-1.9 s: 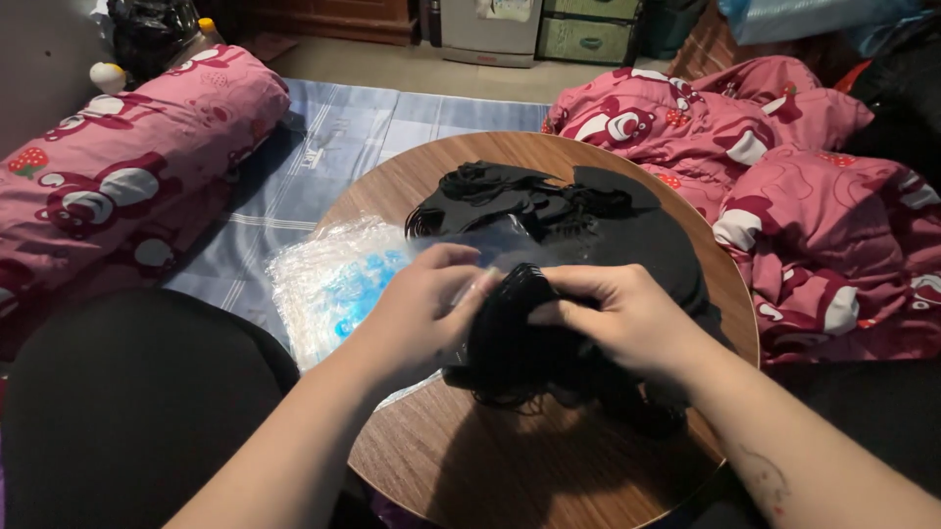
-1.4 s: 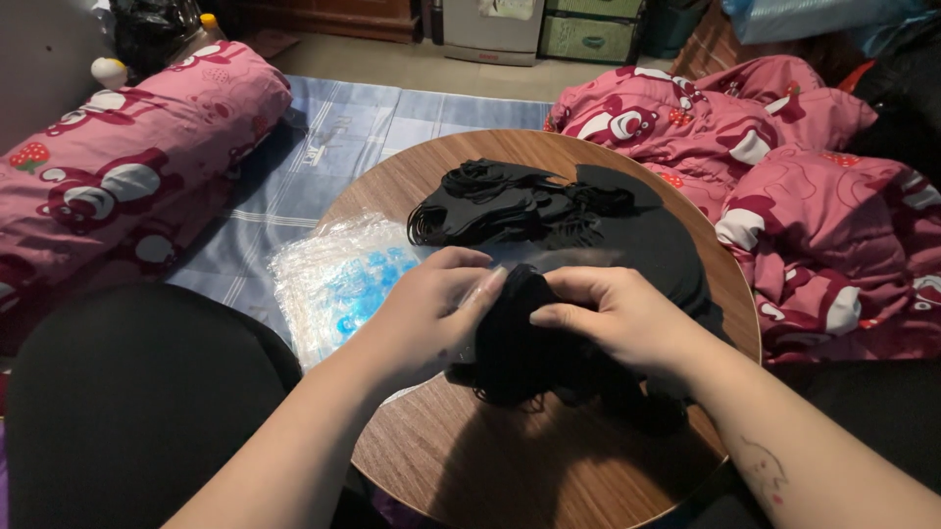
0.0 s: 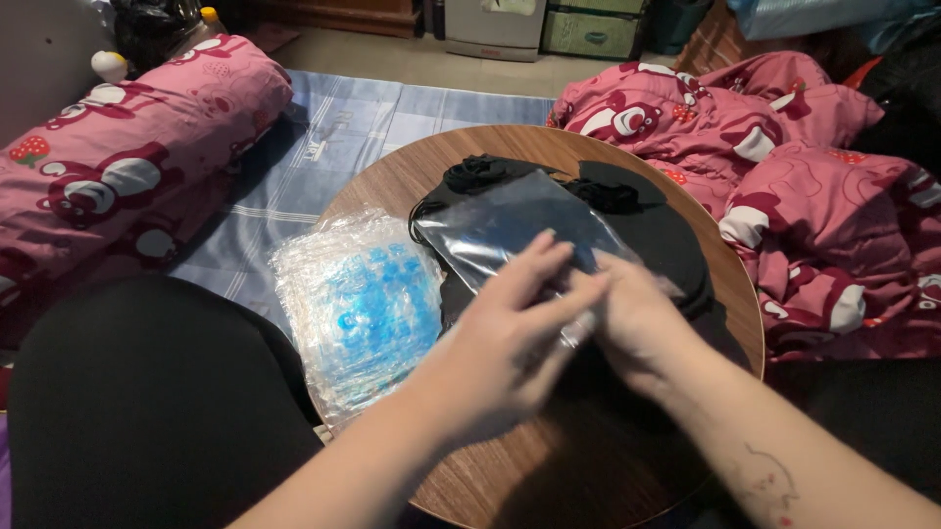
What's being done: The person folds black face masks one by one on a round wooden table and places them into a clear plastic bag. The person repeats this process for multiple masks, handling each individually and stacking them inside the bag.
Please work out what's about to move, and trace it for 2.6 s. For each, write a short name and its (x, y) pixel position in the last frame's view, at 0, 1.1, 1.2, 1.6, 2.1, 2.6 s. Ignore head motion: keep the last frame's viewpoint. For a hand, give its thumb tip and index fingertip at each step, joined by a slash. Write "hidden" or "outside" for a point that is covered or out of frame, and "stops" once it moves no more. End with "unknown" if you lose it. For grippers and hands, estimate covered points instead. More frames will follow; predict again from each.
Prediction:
clear plastic bag: (529, 235) (553, 316) (553, 319) (516, 250) (565, 252) (554, 302)
stack of folded black face masks: (566, 279) (524, 327) (523, 327) (501, 261) (557, 267) (554, 322)
left hand: (573, 338)/(614, 283) (506, 263)/(499, 303) (515, 269)/(505, 312) (440, 207)/(460, 240) (508, 236)/(512, 255) (553, 308)/(530, 318)
right hand: (562, 269)/(541, 269) (528, 329)/(531, 311) (537, 325)/(538, 317) (589, 200)/(595, 267) (602, 223)/(582, 220) (567, 244)/(563, 253)

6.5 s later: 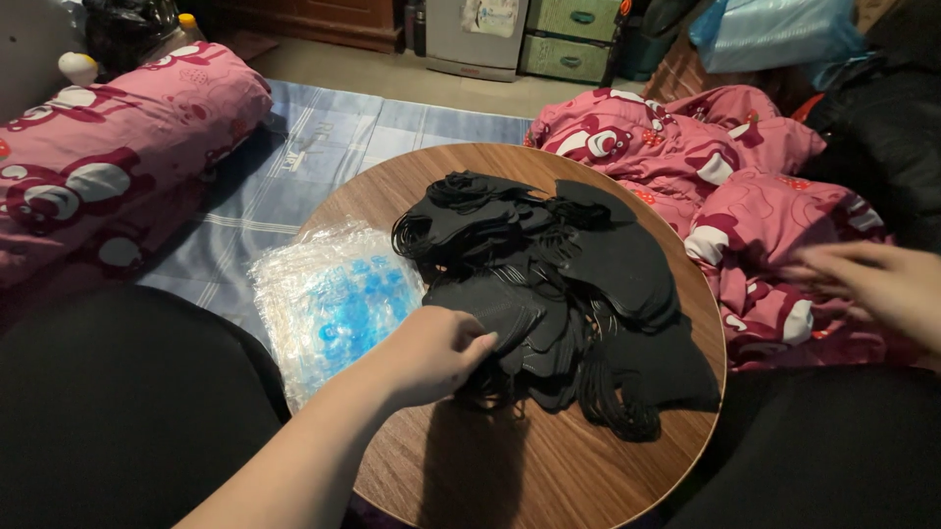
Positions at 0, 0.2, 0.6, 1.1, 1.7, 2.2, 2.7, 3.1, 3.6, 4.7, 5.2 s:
black face mask: (625, 269) (625, 269) (625, 269) (624, 268) (617, 262) (608, 275) (532, 330) (510, 308) (493, 291) (486, 283) (486, 286)
black face mask: hidden hidden hidden hidden hidden hidden hidden (616, 258) (620, 268) (563, 310) (545, 314)
left hand: (487, 341)/(475, 352) (485, 338)/(474, 348) (489, 339)/(477, 352) (491, 343)/(484, 341) (488, 340)/(480, 341) (489, 300)/(481, 308) (521, 332)/(515, 358) (508, 306)/(508, 342) (489, 291)/(496, 318) (501, 300)/(513, 343) (516, 306)/(537, 337)
right hand: (812, 261)/(809, 263) (671, 279)/(685, 270) (631, 305)/(668, 278) (630, 309)/(660, 289) (633, 296)/(652, 289) (647, 231)/(655, 233) (540, 283)/(532, 274) (593, 273)/(611, 258) (620, 306)/(663, 292) (584, 254)/(579, 253) (554, 276)/(552, 247)

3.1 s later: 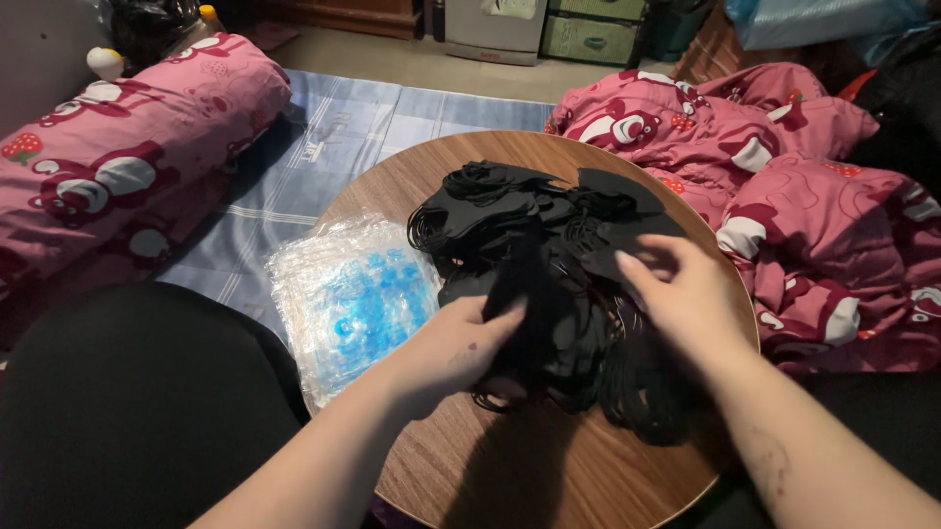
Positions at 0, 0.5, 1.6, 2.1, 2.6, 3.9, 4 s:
black face mask: (532, 301) (514, 284) (508, 275) (507, 278) (537, 307) (545, 333) (541, 333)
black face mask: (644, 250) (648, 261) (587, 304) (569, 308) (555, 315) hidden hidden
left hand: (530, 300)/(530, 336) (511, 283)/(518, 311) (523, 293)/(535, 337) (538, 300)/(560, 332) (540, 309)/(556, 358) (542, 339)/(545, 368) (545, 341)/(544, 371)
right hand: (619, 266)/(639, 250) (647, 300)/(694, 285) (612, 245)/(605, 244) (579, 268)/(577, 238) (556, 277)/(552, 248) (531, 305)/(521, 275) (533, 306)/(522, 288)

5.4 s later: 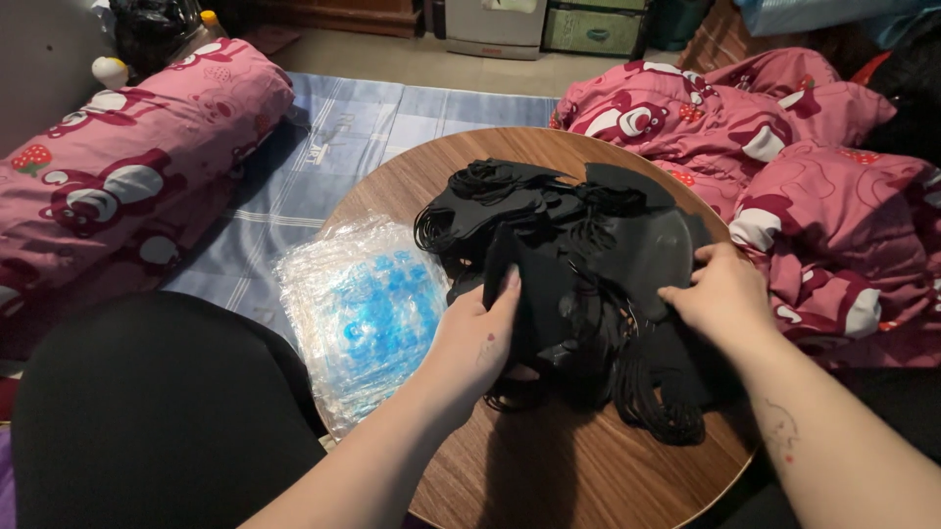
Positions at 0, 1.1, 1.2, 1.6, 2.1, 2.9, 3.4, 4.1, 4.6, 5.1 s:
black face mask: (526, 294) (520, 290) (520, 291) (495, 277) (527, 283) (541, 296) (543, 304) (542, 323) (509, 277) (515, 279)
black face mask: (647, 257) (634, 268) (631, 264) (616, 274) (596, 297) (566, 311) hidden hidden hidden hidden
left hand: (517, 270)/(536, 301) (508, 266)/(531, 299) (507, 265)/(529, 299) (487, 253)/(510, 289) (544, 276)/(556, 313) (564, 284)/(563, 315) (554, 286)/(561, 328) (553, 298)/(554, 344) (488, 243)/(507, 289) (502, 253)/(522, 300)
right hand: (667, 295)/(703, 263) (668, 259)/(692, 251) (672, 248)/(694, 245) (659, 222)/(658, 207) (611, 240)/(624, 218) (565, 262)/(558, 231) (558, 269)/(551, 244) (542, 281)/(526, 245) (608, 275)/(611, 253) (639, 298)/(669, 256)

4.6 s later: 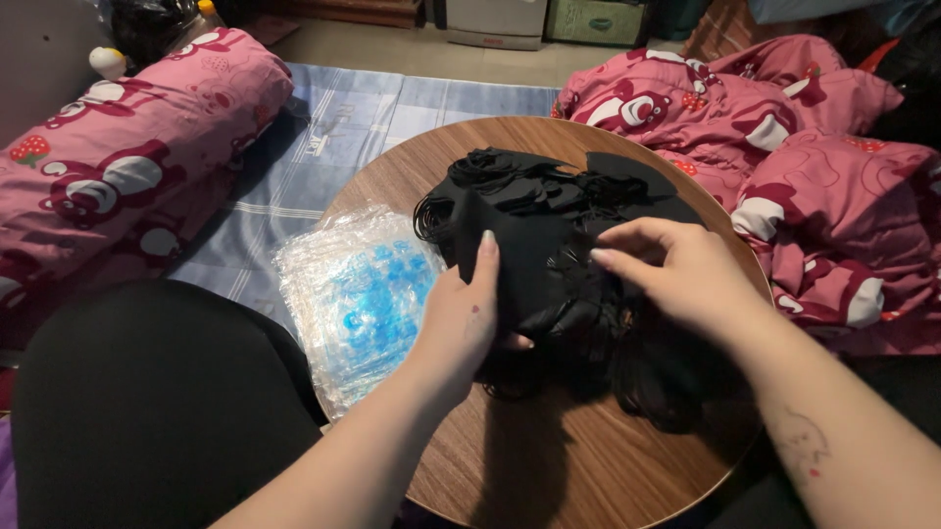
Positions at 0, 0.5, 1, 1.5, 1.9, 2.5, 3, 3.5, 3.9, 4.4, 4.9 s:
black face mask: (507, 264) (513, 266) (513, 267) (502, 268) (513, 252) (540, 281) (542, 282) (539, 313) (502, 269) (513, 272) (513, 272)
black face mask: hidden (638, 246) (623, 254) (632, 216) (587, 271) (560, 296) hidden hidden hidden hidden hidden
left hand: (486, 230)/(505, 278) (501, 240)/(521, 288) (500, 238)/(514, 278) (488, 245)/(515, 277) (533, 256)/(538, 293) (574, 268)/(562, 300) (557, 278)/(553, 315) (549, 299)/(544, 344) (485, 224)/(489, 279) (497, 239)/(517, 284) (490, 236)/(507, 289)
right hand: (608, 263)/(611, 241) (638, 288)/(669, 246) (643, 281)/(662, 258) (675, 192)/(667, 178) (603, 224)/(612, 213) (567, 252)/(565, 236) (564, 248)/(565, 229) (536, 277)/(519, 252) (593, 287)/(590, 261) (658, 280)/(715, 259) (662, 289)/(709, 269)

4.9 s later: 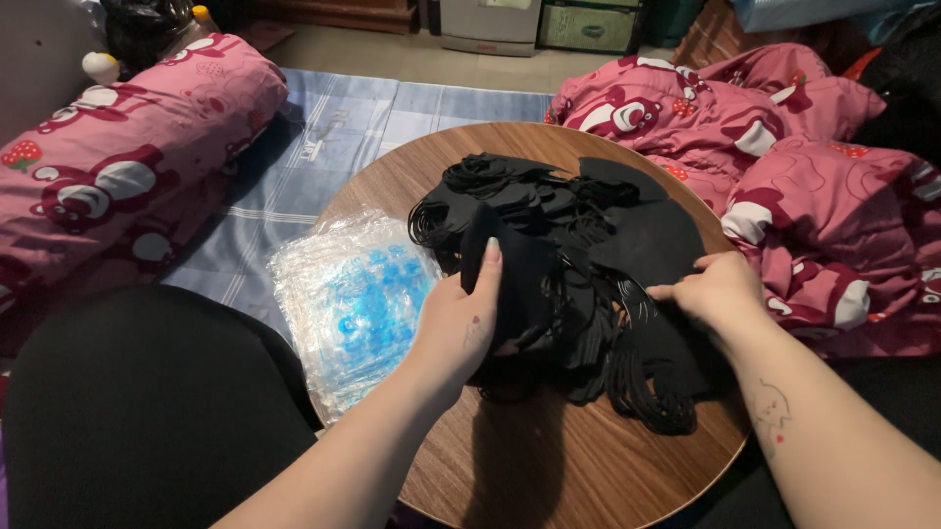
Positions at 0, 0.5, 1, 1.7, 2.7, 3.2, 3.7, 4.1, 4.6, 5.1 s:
black face mask: (507, 276) (509, 278) (507, 282) (538, 294) (536, 298) (532, 296) (497, 266) stops
black face mask: (650, 245) (636, 234) (653, 223) (558, 305) hidden hidden hidden hidden hidden hidden
left hand: (484, 241)/(501, 294) (489, 242)/(509, 294) (488, 245)/(533, 277) (572, 287)/(564, 324) (535, 314)/(533, 317) (532, 298)/(537, 316) (473, 232)/(489, 269) (489, 237)/(497, 272) (492, 246)/(511, 282) (498, 251)/(513, 290)
right hand: (655, 293)/(700, 273) (654, 260)/(674, 261) (705, 175)/(704, 175) (549, 260)/(545, 219) (512, 282)/(527, 236) (532, 274)/(536, 242) (613, 281)/(630, 256) (653, 294)/(708, 259) (670, 283)/(716, 236) (669, 285)/(700, 234)

